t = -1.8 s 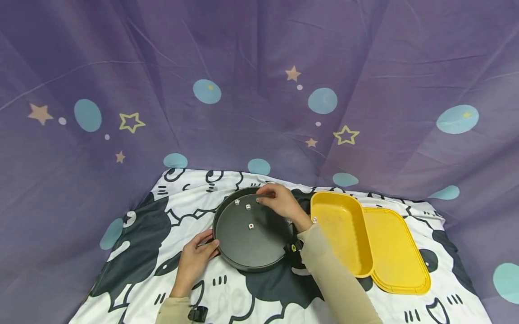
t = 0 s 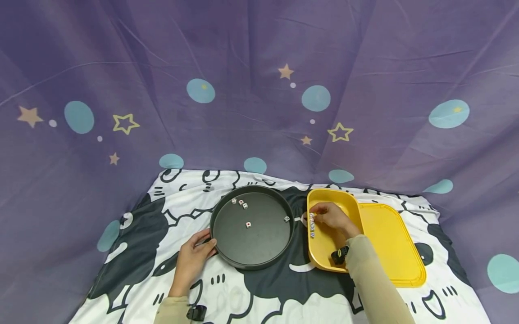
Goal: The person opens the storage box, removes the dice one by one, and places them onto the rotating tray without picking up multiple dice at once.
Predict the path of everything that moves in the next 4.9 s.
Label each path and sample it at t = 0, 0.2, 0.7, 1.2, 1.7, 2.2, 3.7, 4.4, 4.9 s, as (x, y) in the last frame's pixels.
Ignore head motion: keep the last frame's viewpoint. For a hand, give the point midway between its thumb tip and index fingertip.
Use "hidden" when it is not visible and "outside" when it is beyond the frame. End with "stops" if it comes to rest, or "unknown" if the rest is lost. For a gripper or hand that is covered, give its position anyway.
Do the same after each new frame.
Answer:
small white die: (311, 216) (312, 215) (314, 209) (306, 199) (282, 195) (263, 196) (251, 213) stops
right hand: (306, 216) (306, 215) (308, 210) (299, 199) (276, 195) (256, 196) (296, 196) (308, 217) (306, 220)

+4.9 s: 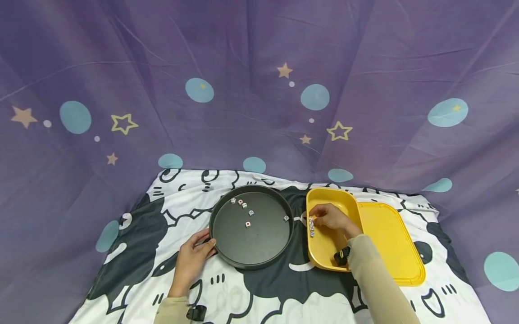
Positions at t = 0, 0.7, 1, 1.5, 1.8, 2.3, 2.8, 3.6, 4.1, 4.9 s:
small white die: (311, 221) (312, 216) (313, 211) (306, 200) (294, 195) (265, 195) (251, 202) stops
right hand: (306, 219) (307, 216) (307, 212) (300, 200) (288, 196) (259, 195) (245, 202) (277, 193) (306, 202) (306, 224)

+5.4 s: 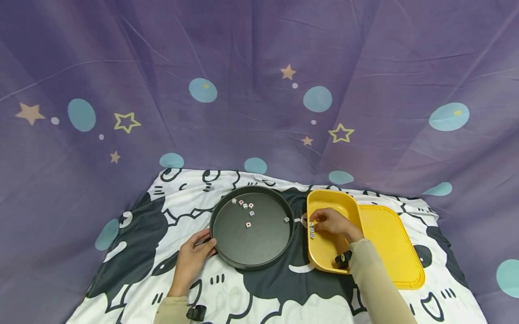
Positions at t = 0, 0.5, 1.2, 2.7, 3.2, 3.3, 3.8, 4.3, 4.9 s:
small white die: (312, 225) (314, 218) (304, 202) (253, 197) (274, 207) stops
right hand: (306, 225) (309, 219) (300, 203) (247, 198) (258, 194) (266, 193) (304, 201) (309, 219) (307, 230)

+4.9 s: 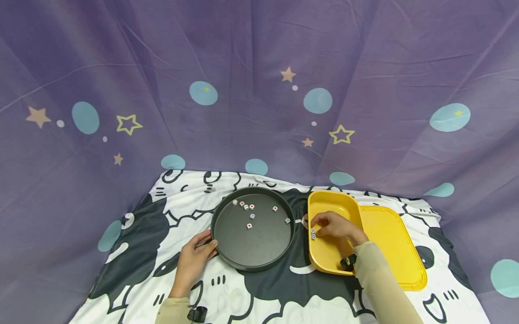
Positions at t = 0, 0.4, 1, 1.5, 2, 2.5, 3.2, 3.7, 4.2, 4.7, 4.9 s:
small white die: (313, 232) (313, 231) (315, 223) (312, 209) (285, 200) (259, 198) (263, 206) stops
right hand: (308, 231) (308, 232) (310, 224) (306, 210) (279, 201) (253, 200) (248, 201) (283, 202) (310, 217) (309, 234) (308, 236)

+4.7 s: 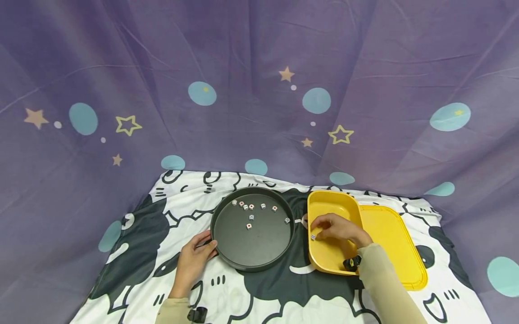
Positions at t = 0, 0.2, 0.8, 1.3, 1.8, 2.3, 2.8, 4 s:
small white die: (313, 238) (313, 238) (313, 237) (314, 232) (313, 218) (296, 205) (266, 197) (230, 212)
right hand: (308, 234) (308, 236) (307, 239) (308, 233) (308, 219) (290, 207) (260, 199) (249, 203)

